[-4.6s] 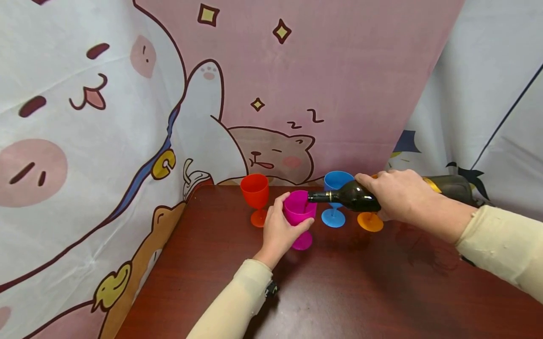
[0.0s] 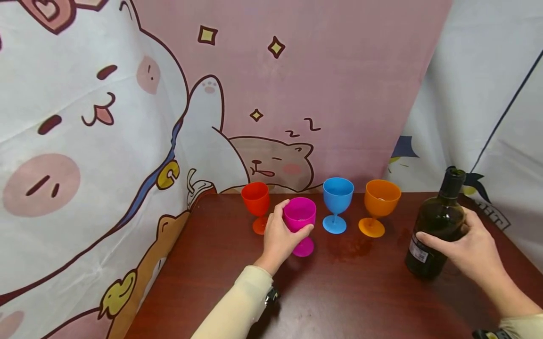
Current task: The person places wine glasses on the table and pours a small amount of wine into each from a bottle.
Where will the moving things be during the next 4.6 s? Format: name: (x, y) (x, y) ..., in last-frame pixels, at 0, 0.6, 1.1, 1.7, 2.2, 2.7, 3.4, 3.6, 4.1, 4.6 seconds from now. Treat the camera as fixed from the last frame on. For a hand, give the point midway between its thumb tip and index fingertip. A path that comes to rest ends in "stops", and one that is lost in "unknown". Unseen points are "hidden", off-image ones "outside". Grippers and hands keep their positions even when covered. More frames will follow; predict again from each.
magenta plastic goblet: (300, 221) (301, 221) (301, 220) (298, 208) (299, 204) stops
left hand: (305, 213) (305, 213) (306, 211) (303, 198) (303, 194) (302, 194) (292, 202) (281, 199) (256, 192) (264, 190)

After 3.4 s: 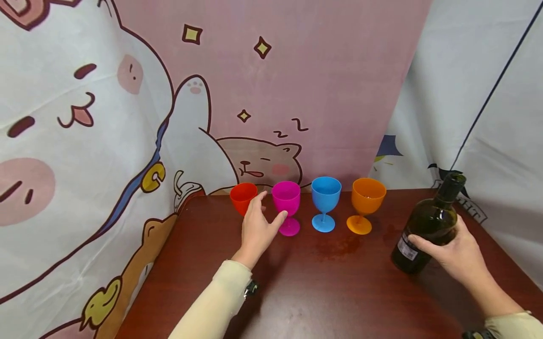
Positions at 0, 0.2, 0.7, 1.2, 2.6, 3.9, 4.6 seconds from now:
red plastic goblet: (243, 202) (243, 202) (243, 202) (250, 202) (299, 229) stops
dark green wine bottle: (428, 226) (428, 227) (428, 226) (428, 226) (428, 225) (384, 207) (388, 197)
left hand: (281, 202) (270, 199) (245, 193) (253, 190) (304, 217) (315, 220) (315, 220)
right hand: (430, 226) (429, 225) (430, 225) (430, 225) (429, 225) (390, 208) (372, 203)

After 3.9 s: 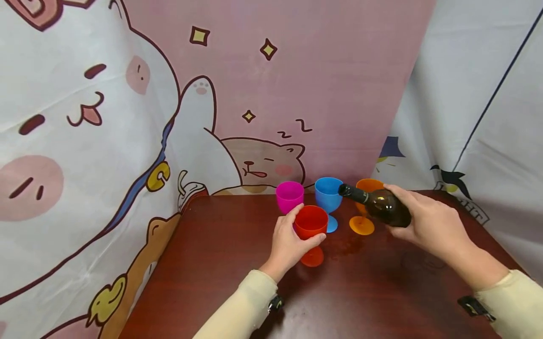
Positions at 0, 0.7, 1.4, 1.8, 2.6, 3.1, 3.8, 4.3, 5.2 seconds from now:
dark green wine bottle: (388, 207) (392, 197) (404, 184) (412, 173) (394, 183) (392, 187) (373, 209) (358, 206) (458, 201)
right hand: (394, 208) (376, 202) (383, 189) (390, 177) (373, 189) (372, 195) (361, 213) (360, 202) (464, 192)

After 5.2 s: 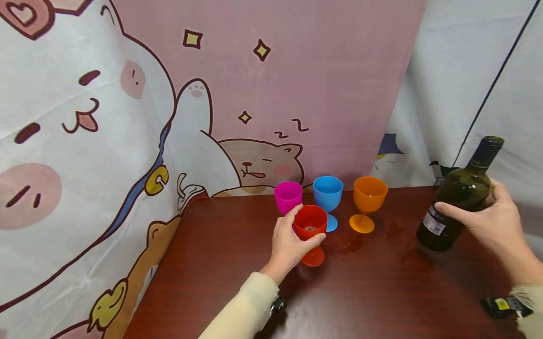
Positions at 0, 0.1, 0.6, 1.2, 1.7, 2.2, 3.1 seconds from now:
red plastic goblet: (311, 231) (310, 230) (310, 231) (311, 230) (309, 230) (262, 221) (261, 206)
dark green wine bottle: (457, 198) (447, 196) (419, 192) (415, 192) stops
left hand: (318, 220) (319, 220) (318, 219) (319, 219) (317, 220) (268, 211) (265, 196)
right hand: (463, 188) (453, 187) (427, 181) (424, 183) stops

